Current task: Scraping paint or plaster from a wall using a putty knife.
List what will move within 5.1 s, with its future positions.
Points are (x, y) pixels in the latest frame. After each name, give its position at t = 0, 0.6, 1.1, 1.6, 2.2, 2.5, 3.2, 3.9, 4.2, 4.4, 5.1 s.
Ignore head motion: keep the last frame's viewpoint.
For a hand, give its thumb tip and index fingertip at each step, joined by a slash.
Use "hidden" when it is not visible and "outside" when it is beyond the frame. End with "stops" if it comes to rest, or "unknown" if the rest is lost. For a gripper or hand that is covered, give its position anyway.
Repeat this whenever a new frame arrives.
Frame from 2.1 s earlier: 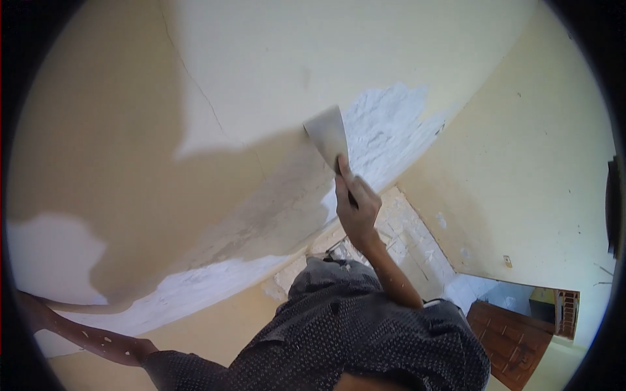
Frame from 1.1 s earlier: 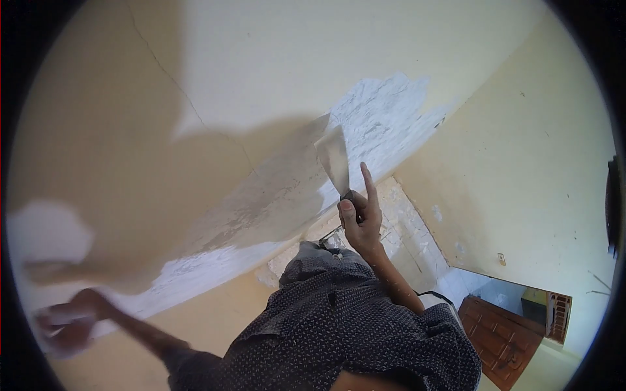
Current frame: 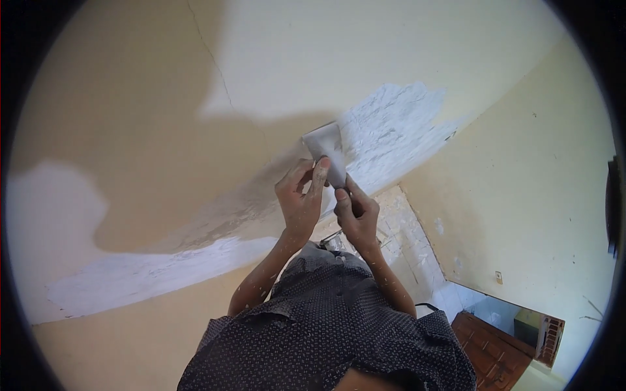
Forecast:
metal putty knife with black handle: (333, 164) (336, 167) (340, 166) (342, 162) (350, 156) (352, 153) (364, 151) (353, 157) (358, 157) (363, 150) (368, 140)
left hand: (323, 168)/(323, 167) (327, 165)/(328, 167) (332, 165)/(331, 162) (334, 158)/(333, 155) (343, 152)/(340, 154) (347, 148)/(344, 149) (360, 153)/(356, 153) (350, 157)/(347, 157) (354, 150)/(350, 152) (358, 147)/(353, 150) (364, 141)/(358, 143)
right hand: (336, 192)/(338, 176) (339, 186)/(339, 171) (341, 188)/(342, 174) (343, 180)/(342, 165) (354, 178)/(350, 166) (356, 175)/(351, 166) (368, 171)/(357, 160) (364, 181)/(348, 193) (368, 181)/(353, 195) (373, 176)/(358, 191) (377, 163)/(359, 177)

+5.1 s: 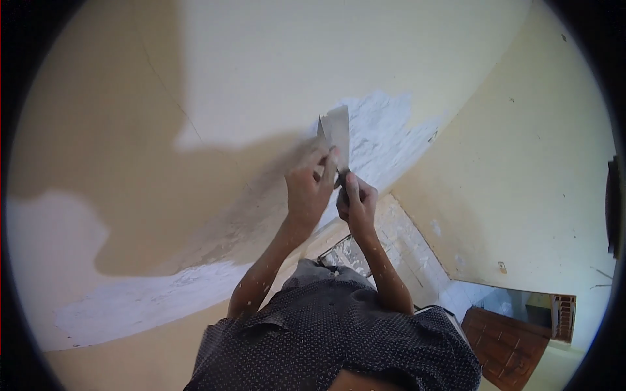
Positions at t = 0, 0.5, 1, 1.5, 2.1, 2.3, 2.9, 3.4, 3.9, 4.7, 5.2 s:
metal putty knife with black handle: (340, 154) (343, 152) (339, 184) (332, 219) (342, 167) (342, 155) (352, 145) (367, 137) (376, 129) (320, 163) (325, 166)
left hand: (335, 156)/(332, 158) (340, 156)/(338, 157) (335, 185)/(334, 185) (326, 225)/(325, 215) (342, 169)/(337, 176) (341, 163)/(336, 169) (353, 144)/(349, 155) (370, 133)/(361, 143) (383, 117)/(372, 128) (320, 170)/(321, 176) (324, 169)/(324, 179)
right hand: (351, 175)/(336, 190) (353, 174)/(338, 189) (346, 204)/(330, 216) (339, 251)/(343, 230) (344, 203)/(351, 181) (342, 194)/(347, 172) (353, 185)/(354, 164) (366, 171)/(368, 152) (377, 161)/(376, 143) (333, 198)/(330, 174) (334, 199)/(330, 178)

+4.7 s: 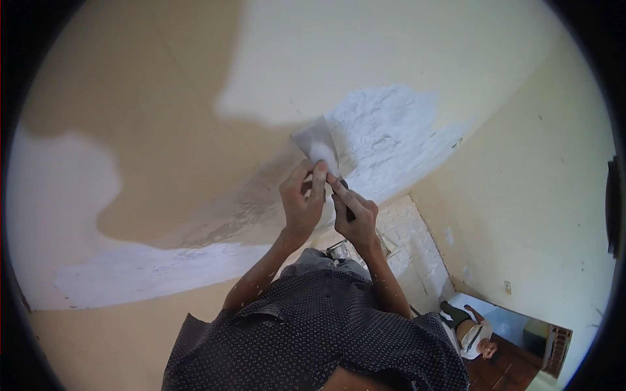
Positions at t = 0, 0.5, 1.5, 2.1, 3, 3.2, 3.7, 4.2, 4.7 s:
metal putty knife with black handle: (325, 161) (330, 164) (333, 151) (364, 127) (371, 193) (367, 196) (309, 177) (318, 172) (303, 165)
left hand: (323, 168)/(325, 174) (327, 168)/(328, 177) (330, 153)/(330, 156) (349, 144)/(350, 143) (271, 274)/(268, 281) (289, 251)/(286, 251) (309, 193)/(311, 192) (315, 181)/(316, 183) (306, 179)/(306, 183)
right hand: (335, 197)/(332, 174) (336, 198)/(334, 177) (340, 183)/(338, 164) (344, 175)/(349, 151) (374, 213)/(372, 209) (372, 219)/(369, 206) (319, 211)/(322, 182) (323, 203)/(329, 176) (318, 201)/(325, 172)

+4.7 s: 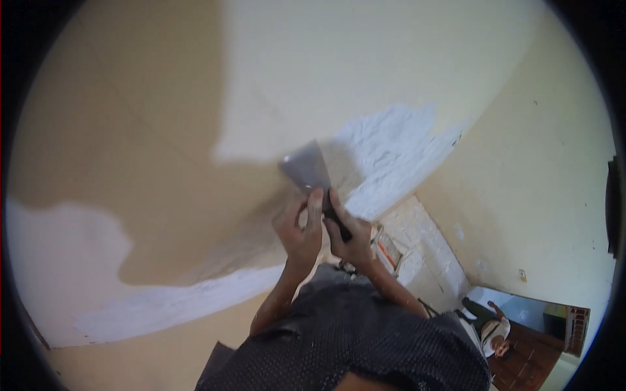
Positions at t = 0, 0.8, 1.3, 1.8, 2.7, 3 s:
metal putty knife with black handle: (316, 184) (321, 191) (329, 167) (391, 271) (404, 253) (385, 224)
left hand: (322, 198)/(321, 202) (325, 204)/(325, 206) (330, 184)/(330, 184) (303, 272)/(298, 273) (306, 258)/(306, 256) (331, 248)/(331, 240)
right hand: (334, 218)/(339, 189) (335, 224)/(338, 196) (336, 206)/(348, 175) (403, 280)/(406, 278) (407, 262)/(407, 262) (387, 244)/(393, 233)

